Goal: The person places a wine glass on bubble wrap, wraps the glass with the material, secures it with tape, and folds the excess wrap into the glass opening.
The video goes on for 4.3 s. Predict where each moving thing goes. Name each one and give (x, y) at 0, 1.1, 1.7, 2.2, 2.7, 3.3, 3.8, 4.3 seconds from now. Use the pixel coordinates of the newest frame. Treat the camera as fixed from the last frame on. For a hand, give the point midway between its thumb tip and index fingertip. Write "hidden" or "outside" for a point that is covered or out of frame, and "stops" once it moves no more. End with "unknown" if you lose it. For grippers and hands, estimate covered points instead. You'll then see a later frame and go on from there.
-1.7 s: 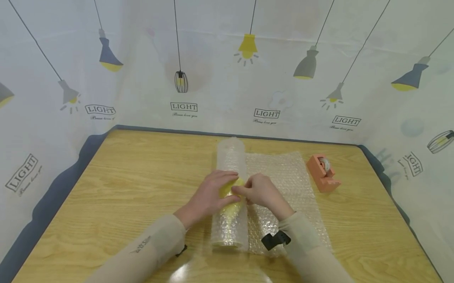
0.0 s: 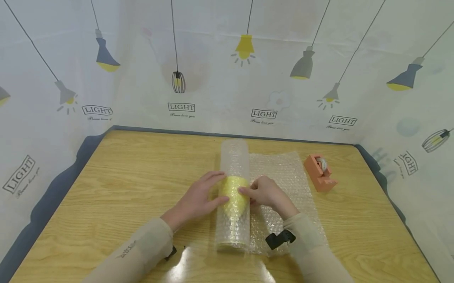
clear bubble wrap sheet: (243, 199) (248, 199) (251, 199) (253, 198) (254, 198) (252, 198) (254, 198) (256, 198)
yellow wine glass: (234, 200) (240, 200) (243, 200) (246, 200) (247, 200) (245, 200) (247, 200) (251, 201)
left hand: (229, 184) (237, 185) (243, 186) (249, 187) (250, 187) (248, 187) (253, 188) (257, 189)
right hand: (243, 192) (249, 193) (255, 191) (259, 191) (257, 193) (254, 192) (253, 193) (259, 187)

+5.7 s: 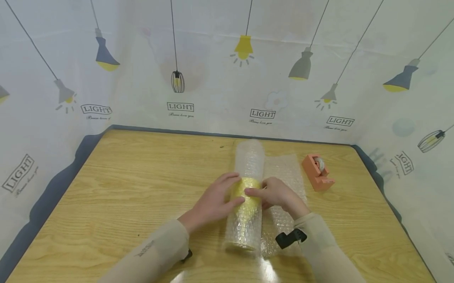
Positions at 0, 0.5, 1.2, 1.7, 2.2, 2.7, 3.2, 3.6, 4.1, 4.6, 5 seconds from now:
left hand: (243, 185) (235, 187) (236, 187) (238, 188) (243, 188) (247, 188) (246, 188) (242, 189) (244, 190) (249, 192) (252, 192)
right hand: (251, 190) (247, 189) (248, 184) (250, 188) (255, 190) (260, 191) (258, 191) (252, 193) (251, 196) (254, 197) (255, 193)

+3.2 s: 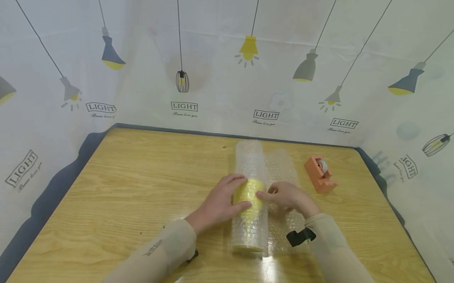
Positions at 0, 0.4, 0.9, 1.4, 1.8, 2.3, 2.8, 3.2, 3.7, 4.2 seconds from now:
left hand: (249, 188) (245, 190) (247, 191) (252, 192) (255, 193) (258, 193) (257, 194) (248, 191) (243, 190) (244, 190)

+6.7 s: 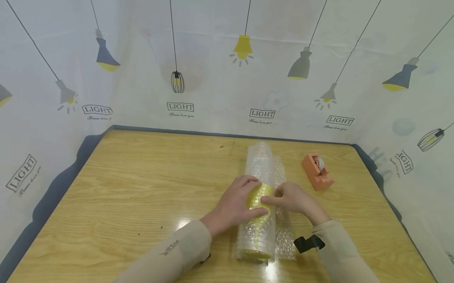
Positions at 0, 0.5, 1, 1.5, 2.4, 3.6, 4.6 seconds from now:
yellow wine glass: (259, 207) (262, 206) (257, 204) (257, 204) (258, 205) (264, 206) (269, 206)
left hand: (264, 194) (267, 194) (252, 190) (253, 193) (257, 196) (266, 198) (270, 198)

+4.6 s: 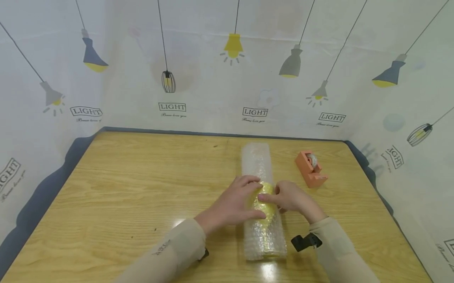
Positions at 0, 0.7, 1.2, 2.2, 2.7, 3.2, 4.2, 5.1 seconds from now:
left hand: (263, 197) (251, 195) (253, 195) (260, 195) (261, 194) (259, 193) (262, 193) (270, 193)
right hand: (266, 197) (271, 197) (273, 197) (277, 190) (273, 189) (265, 194) (265, 192) (266, 197)

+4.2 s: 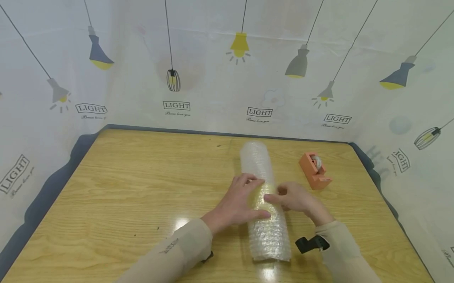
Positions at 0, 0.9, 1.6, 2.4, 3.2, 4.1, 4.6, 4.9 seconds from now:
clear bubble wrap sheet: (263, 201) (266, 202) (269, 202) (254, 203) (250, 203) (260, 204) stops
yellow wine glass: (264, 204) (266, 205) (267, 204) (254, 205) (252, 206) (260, 207) stops
left hand: (266, 194) (274, 194) (261, 192) (248, 195) (251, 196) (266, 198) (269, 199) (266, 196)
right hand: (268, 192) (270, 198) (274, 198) (262, 200) (260, 200) (267, 202) stops

